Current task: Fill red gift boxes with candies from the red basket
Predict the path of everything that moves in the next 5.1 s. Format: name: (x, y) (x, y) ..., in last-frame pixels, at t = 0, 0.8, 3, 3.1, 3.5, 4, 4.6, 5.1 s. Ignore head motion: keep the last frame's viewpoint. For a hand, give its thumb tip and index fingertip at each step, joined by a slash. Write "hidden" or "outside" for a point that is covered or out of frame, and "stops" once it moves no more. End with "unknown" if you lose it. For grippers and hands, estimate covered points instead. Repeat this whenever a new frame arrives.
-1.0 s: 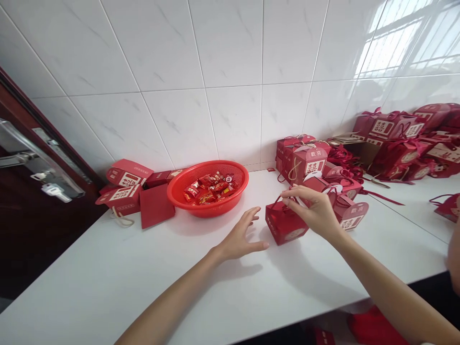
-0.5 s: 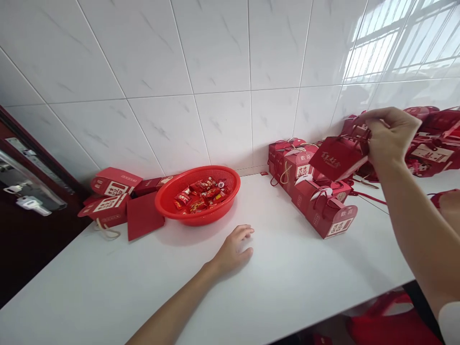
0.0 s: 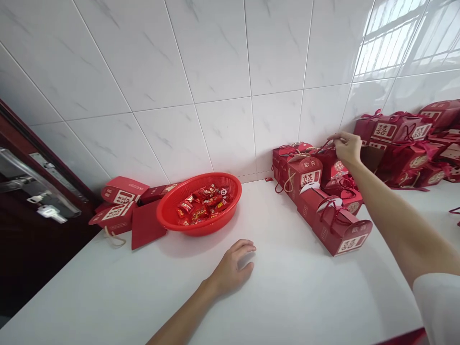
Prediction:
red gift box with gold rope handles: (114, 217) (114, 217) hidden (90, 202) (208, 231) (237, 255) (225, 267) (222, 268)

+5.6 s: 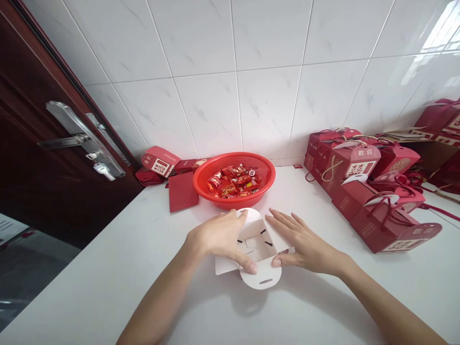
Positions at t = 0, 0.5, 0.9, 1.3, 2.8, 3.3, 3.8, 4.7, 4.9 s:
red gift box with gold rope handles: (257, 249) (246, 236) (248, 239) (249, 239) (245, 229) stops
large red and gold candy packet: hidden hidden hidden hidden hidden (248, 155) (247, 154) (257, 152) (260, 151)
left hand: (253, 270)/(247, 228) (246, 246)/(239, 226) (257, 245)/(243, 224) (259, 245)/(246, 225) (236, 174)/(235, 175) (247, 167)/(249, 150) (243, 161)/(244, 159) (238, 178)/(240, 179) (243, 175)/(245, 179)
right hand: (271, 264)/(263, 216) (258, 221)/(260, 216) (261, 219)/(259, 224) (261, 216)/(261, 224) (248, 162)/(248, 163) (246, 156)/(248, 160) (246, 162)/(249, 160) (254, 154)/(254, 155) (256, 152)/(257, 154)

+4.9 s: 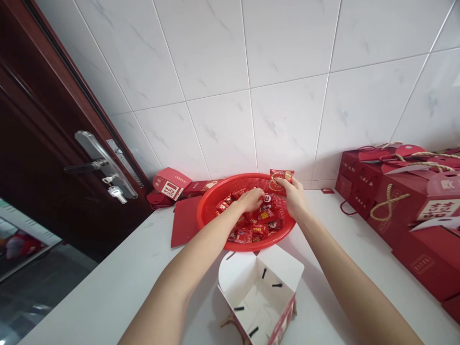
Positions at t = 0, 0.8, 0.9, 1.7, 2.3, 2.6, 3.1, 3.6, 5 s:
red gift box with gold rope handles: (260, 298) (260, 298) (260, 298) (262, 312) (262, 316) (264, 318) (246, 328) (246, 332) (276, 307)
large red and gold candy packet: (280, 180) (278, 180) (280, 179) (268, 298) hidden hidden hidden hidden hidden
small red wrapped candy: hidden (255, 192) (254, 188) (260, 320) hidden hidden hidden hidden hidden
left hand: (259, 202)/(262, 206) (258, 198)/(259, 198) (260, 192)/(259, 193) (241, 286)/(242, 266) (230, 326)/(229, 272) outside/(237, 279) (235, 316)/(241, 264) (240, 329)/(238, 280) (266, 322)/(278, 264)
right hand: (275, 178)/(276, 178) (275, 178)/(275, 178) (276, 177)/(277, 177) (265, 245)/(264, 233) (268, 265)/(262, 249) (293, 330)/(276, 257) outside/(256, 294) outside (303, 301)/(312, 287)

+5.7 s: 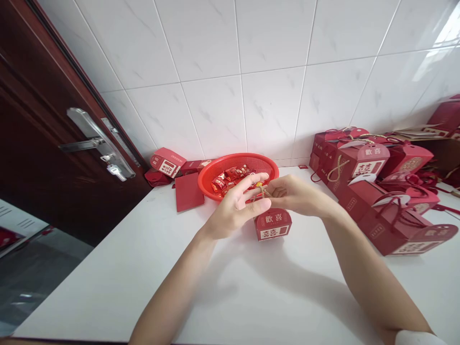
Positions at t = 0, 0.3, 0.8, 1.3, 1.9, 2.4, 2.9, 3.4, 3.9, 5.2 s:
red gift box with gold rope handles: (272, 221) (264, 224) (380, 167) (385, 169) (389, 171) (399, 168) (405, 164) (398, 166) (387, 168) (380, 177)
left hand: (272, 199)/(272, 175) (274, 206)/(272, 175) (254, 188)/(252, 186) (254, 192)/(253, 192) (253, 193)/(254, 193) (352, 207)/(342, 181) (365, 195)/(366, 178) (362, 197)/(369, 197) (353, 207)/(369, 197) (353, 205)/(362, 197)
right hand: (260, 203)/(273, 207) (267, 188)/(269, 195) (444, 104)/(445, 115) unknown

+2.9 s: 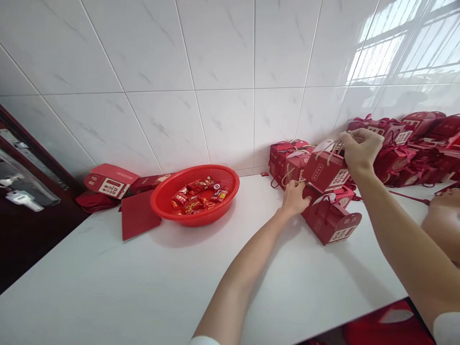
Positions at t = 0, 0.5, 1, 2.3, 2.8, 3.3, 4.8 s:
red gift box with gold rope handles: (327, 171) (323, 173) (316, 175) (315, 182) hidden hidden (305, 183)
left hand: (309, 197)/(308, 182) (307, 199)/(312, 198) (301, 209)/(312, 198) (300, 207)/(306, 199) (322, 207)/(300, 190) (319, 200)/(295, 186) (91, 186)/(82, 181)
right hand: (341, 137)/(341, 140) (341, 141)/(342, 146) (331, 144)/(334, 150) (313, 162)/(317, 167) unknown

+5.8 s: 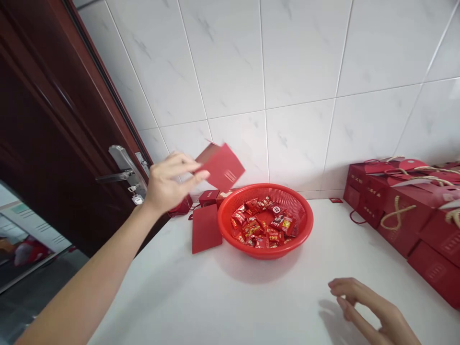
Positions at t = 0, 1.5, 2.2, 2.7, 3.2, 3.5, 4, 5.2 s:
red gift box without rope handles: (219, 167) (286, 308) (281, 328) (285, 314) (285, 311) (279, 306) stops
left hand: (207, 173)/(206, 175) outside/(279, 272) (266, 309)/(256, 285) (263, 291)/(259, 270) (259, 274)/(259, 264) (252, 240)/(253, 239) unknown
right hand: (339, 301)/(334, 298) (301, 344)/(286, 279) outside/(281, 274) (329, 332)/(290, 263) (309, 230)/(303, 228) (284, 205)/(284, 207) (282, 205)/(283, 206) (278, 205)/(286, 206)

